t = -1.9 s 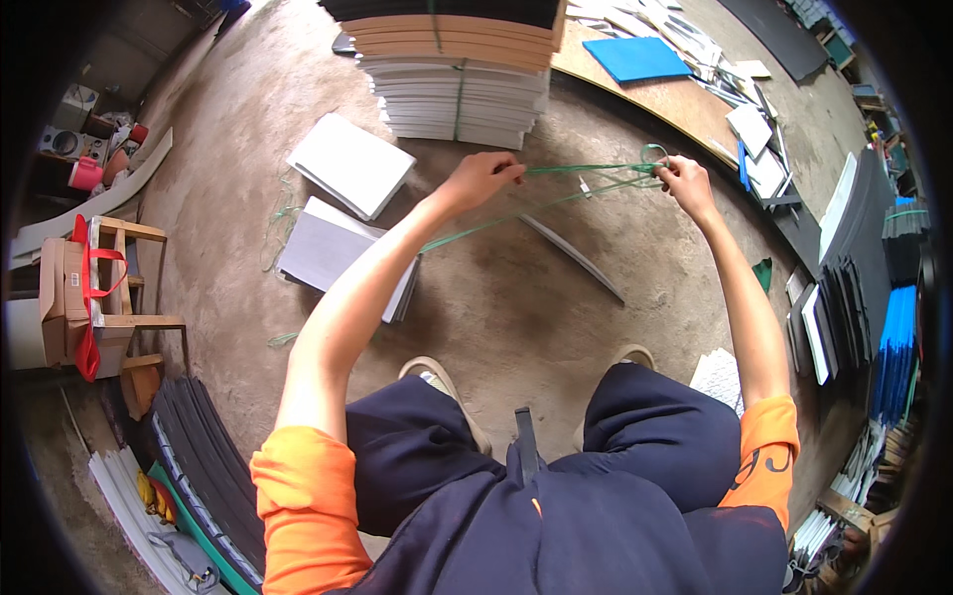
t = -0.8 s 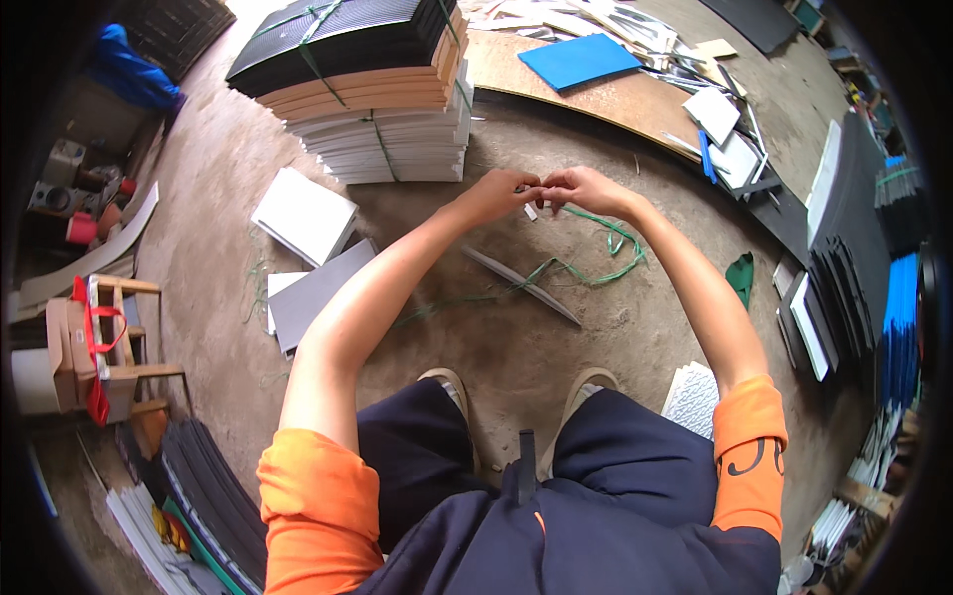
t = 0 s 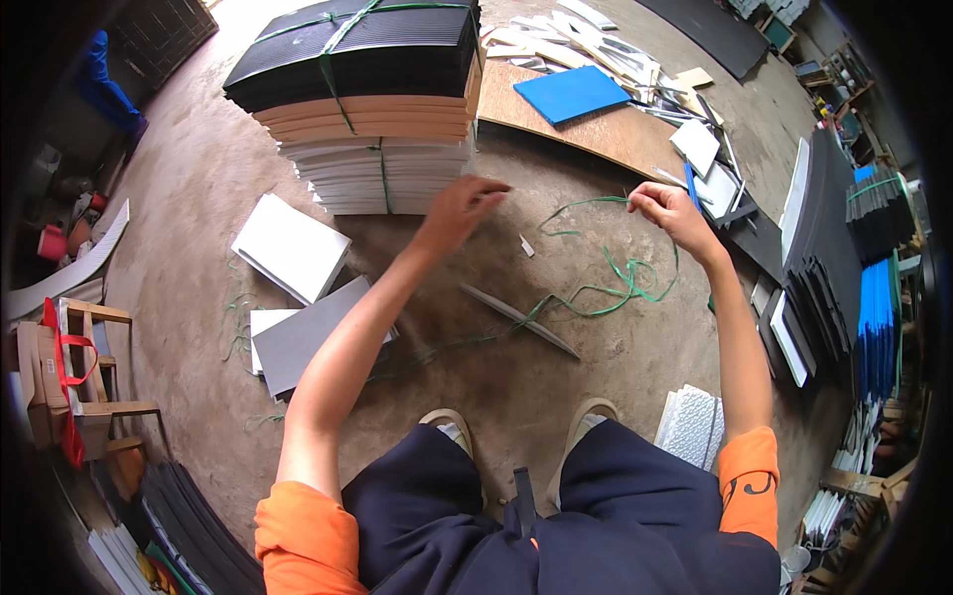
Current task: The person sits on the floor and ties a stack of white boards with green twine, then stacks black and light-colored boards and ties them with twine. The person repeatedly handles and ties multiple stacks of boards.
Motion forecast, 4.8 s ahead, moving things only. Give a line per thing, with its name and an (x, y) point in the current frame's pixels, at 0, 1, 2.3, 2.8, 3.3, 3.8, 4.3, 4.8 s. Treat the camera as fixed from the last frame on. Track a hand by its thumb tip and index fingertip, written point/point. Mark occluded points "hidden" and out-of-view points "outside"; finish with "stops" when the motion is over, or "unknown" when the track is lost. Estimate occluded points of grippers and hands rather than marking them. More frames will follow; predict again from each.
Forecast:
long green twine: (628, 278) (605, 286) (580, 276) stops
stack of gray boards: (310, 338) (310, 338) (310, 338) (318, 347) (324, 340) (325, 338) (309, 338) (295, 247)
stack of white boards: (292, 247) (292, 247) (292, 247) (292, 247) (292, 247) (292, 247) (292, 247) (263, 252)
left hand: (501, 199)/(501, 191) (475, 187)/(486, 195) (449, 286)/(445, 277) (310, 375)/(301, 388) (303, 346)/(286, 373) (302, 340)/(314, 368) (267, 343)/(276, 351) (274, 251)/(272, 260)
right hand: (633, 198)/(632, 211) (689, 223)/(698, 215) (629, 226)/(638, 226) (356, 302)/(345, 280) (325, 329)/(313, 295) (321, 330)/(311, 295) (309, 335)/(312, 288) (292, 235)/(302, 207)

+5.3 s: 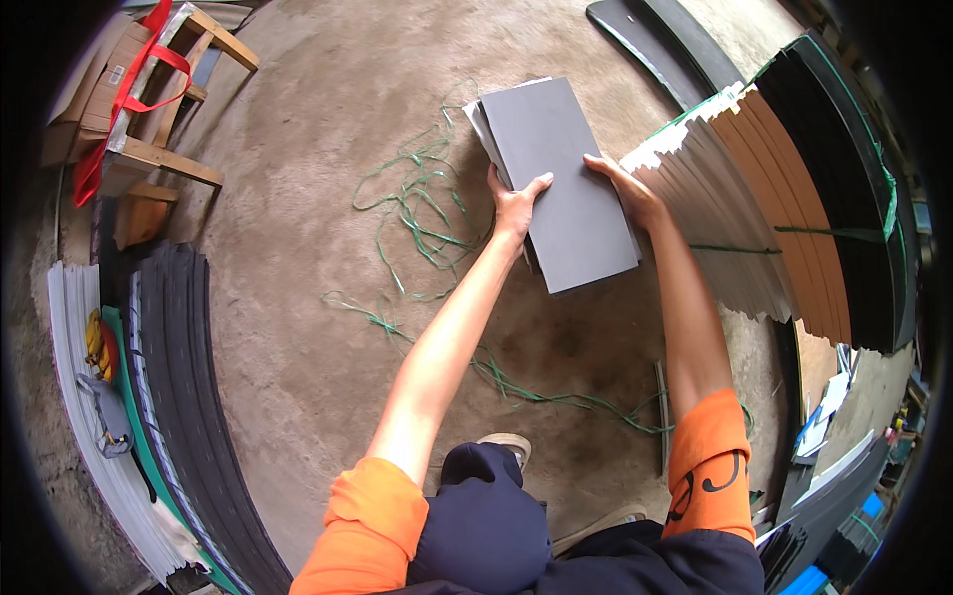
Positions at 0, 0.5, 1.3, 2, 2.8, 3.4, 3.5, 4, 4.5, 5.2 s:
stack of gray boards: (558, 183) (561, 270) (611, 348) (545, 345) (554, 254) (624, 435) (662, 451) (772, 501) (745, 485) (749, 496)
stack of white boards: (479, 122) (501, 183) (664, 301) (592, 304) (617, 244) (674, 408) (701, 432) (768, 507) (738, 498) (732, 517)
left hand: (549, 178)/(491, 167) (545, 263)/(501, 230) (573, 329)/(575, 308) (571, 306)/(530, 271) (569, 327)/(526, 239) (630, 440)/(603, 332) (658, 464)/(648, 365) (773, 496)/(784, 448) (744, 488)/(754, 460) (743, 496)/(771, 453)
right hand: (586, 160)/(583, 161) (595, 259)/(586, 249) (623, 339)/(669, 296) (588, 309)/(628, 280) (574, 330)/(634, 272) (658, 456)/(714, 378) (676, 479)/(731, 414) (767, 515)/(773, 508) (741, 498)/(737, 503) (746, 515)/(736, 504)

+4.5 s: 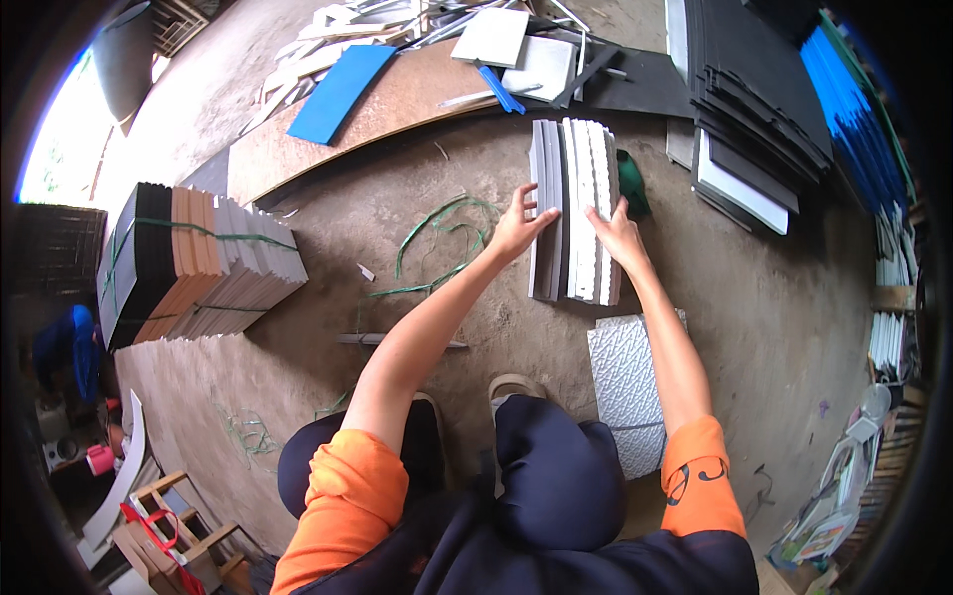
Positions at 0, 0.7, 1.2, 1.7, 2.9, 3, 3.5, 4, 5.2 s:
long green twine: (442, 245) (442, 245) (442, 245) (442, 245) (286, 327) (271, 353) (258, 385) (273, 395) (330, 372)
stack of gray boards: (549, 211) (569, 204) (590, 209) stops
stack of white boards: (591, 211) (616, 228) (545, 252) (552, 214) stops
tangled green twine: (250, 431) (250, 431) (250, 431) (250, 431) (250, 431) (250, 431) (250, 431) (259, 419) (295, 387)
left hand: (558, 210)/(533, 184) (574, 211)/(514, 162) (582, 210)/(541, 167) (352, 321)/(332, 299) (284, 357)/(279, 351) (277, 380)/(269, 374) (262, 427)/(241, 437) (272, 417)/(262, 416) (318, 404)/(313, 404)
right hand: (587, 209)/(626, 200) (617, 204)/(620, 204) (618, 210)/(639, 200) (425, 249)/(420, 214) (295, 343)/(289, 333) (286, 359)/(286, 352) (267, 393)/(270, 384) (272, 418)/(255, 410) (341, 381)/(334, 375)

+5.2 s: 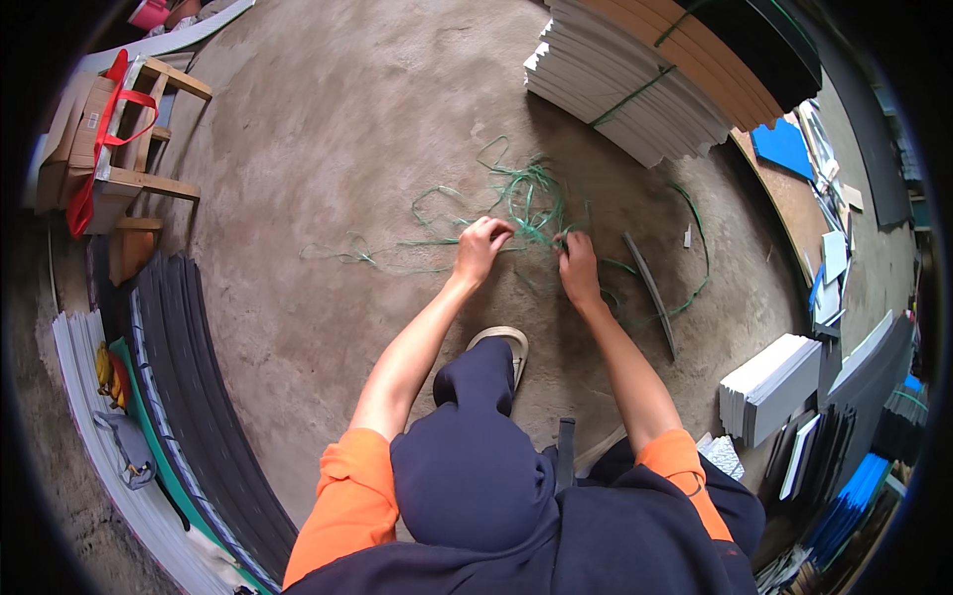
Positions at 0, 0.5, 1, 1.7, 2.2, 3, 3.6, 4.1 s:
long green twine: (558, 231) (619, 213) (640, 218) (667, 275) (664, 278) hidden (864, 182) (875, 191)
tangled green twine: (524, 198) (581, 177) (605, 187) (660, 263) (667, 276) hidden (866, 182) (875, 191)
narrow gray strip: (654, 293) (654, 293) (654, 293) (654, 293) (662, 286) hidden (865, 174) (880, 177)
left hand: (512, 234)/(507, 228) (507, 238)/(499, 205) (479, 245)/(473, 234) (633, 237)/(630, 222) (638, 267)/(646, 253) unknown
right hand: (558, 250)/(562, 238) (642, 191)/(645, 179) (665, 216)/(665, 210) (684, 299)/(690, 293) (668, 326)/(677, 315) unknown

